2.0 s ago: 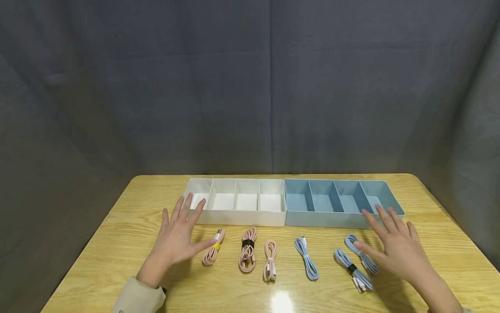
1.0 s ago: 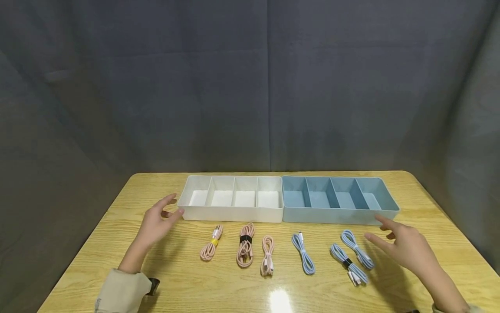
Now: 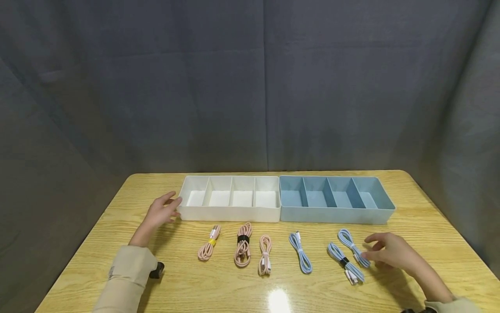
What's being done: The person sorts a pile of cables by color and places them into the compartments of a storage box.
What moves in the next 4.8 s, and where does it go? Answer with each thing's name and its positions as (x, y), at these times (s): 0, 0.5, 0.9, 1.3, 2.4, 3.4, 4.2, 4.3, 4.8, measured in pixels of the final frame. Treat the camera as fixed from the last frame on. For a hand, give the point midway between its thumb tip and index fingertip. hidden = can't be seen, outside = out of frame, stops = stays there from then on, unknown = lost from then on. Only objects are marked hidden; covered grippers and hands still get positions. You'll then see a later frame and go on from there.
coiled light blue cable: (353, 248) (354, 247) (356, 246) (357, 245) (340, 218) (317, 189) (289, 197) stops
right hand: (356, 243) (356, 251) (361, 248) (362, 247) (343, 224) (321, 194) (317, 195) (318, 198) (325, 212)

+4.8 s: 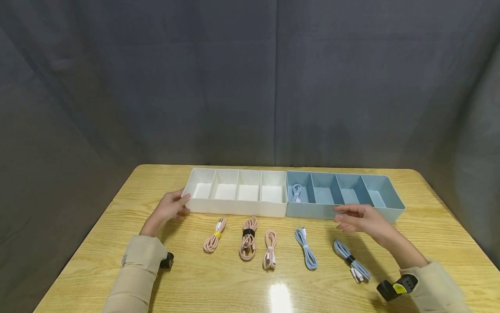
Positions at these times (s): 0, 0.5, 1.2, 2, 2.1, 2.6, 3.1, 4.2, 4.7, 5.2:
light blue cable with black strap: (351, 261) (351, 261) (351, 261) (351, 260) (351, 260) (349, 254) (346, 245) (344, 214) (339, 201) (335, 191)
right hand: (332, 210) (337, 222) (341, 238) (335, 245) (335, 245) (336, 240) (337, 230) (337, 202) (333, 189) (330, 182)

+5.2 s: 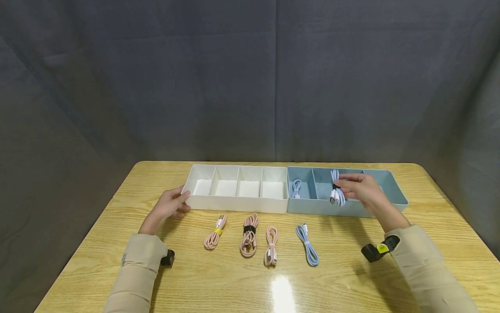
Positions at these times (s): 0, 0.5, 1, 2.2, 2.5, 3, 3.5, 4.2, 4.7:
light blue cable with black strap: (337, 187) (335, 183) (320, 190) stops
right hand: (332, 178) (331, 173) (332, 175) (338, 188) (336, 192) (325, 202) (315, 213) (305, 223) (300, 229)

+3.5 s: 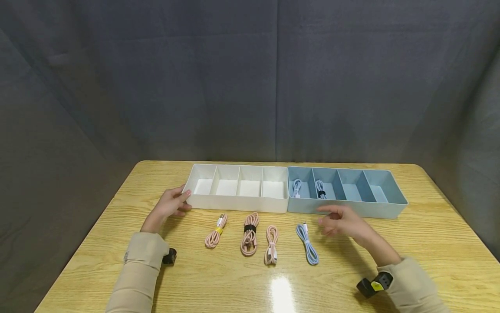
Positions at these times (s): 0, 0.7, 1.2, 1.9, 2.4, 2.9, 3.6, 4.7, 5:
coiled light blue cable: (307, 243) (307, 243) (306, 244) (309, 244) (311, 241) (318, 231) (333, 212) (353, 186) (355, 185)
right hand: (315, 212) (305, 222) (300, 228) (303, 229) (305, 226) (314, 216) (330, 198) (348, 177) (349, 176)

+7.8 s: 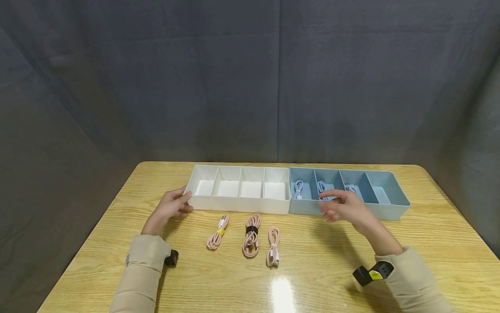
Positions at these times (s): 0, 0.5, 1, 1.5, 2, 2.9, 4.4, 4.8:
coiled pale pink cable: (273, 247) (273, 247) (273, 247) (273, 247) (273, 247) (272, 247) (272, 235) (273, 225)
right hand: (317, 198) (307, 203) (298, 208) (288, 211) (282, 216) (271, 227) (275, 215) (276, 207)

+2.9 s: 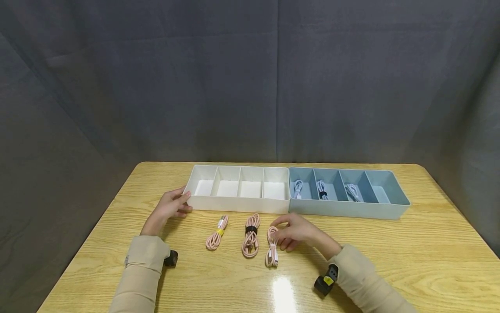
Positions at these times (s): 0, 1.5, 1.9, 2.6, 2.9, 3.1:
coiled pale pink cable: (272, 247) (272, 235) (272, 225) (274, 202) (276, 194) (278, 188)
right hand: (270, 226) (275, 215) (276, 207) (279, 187) (280, 179) (284, 174)

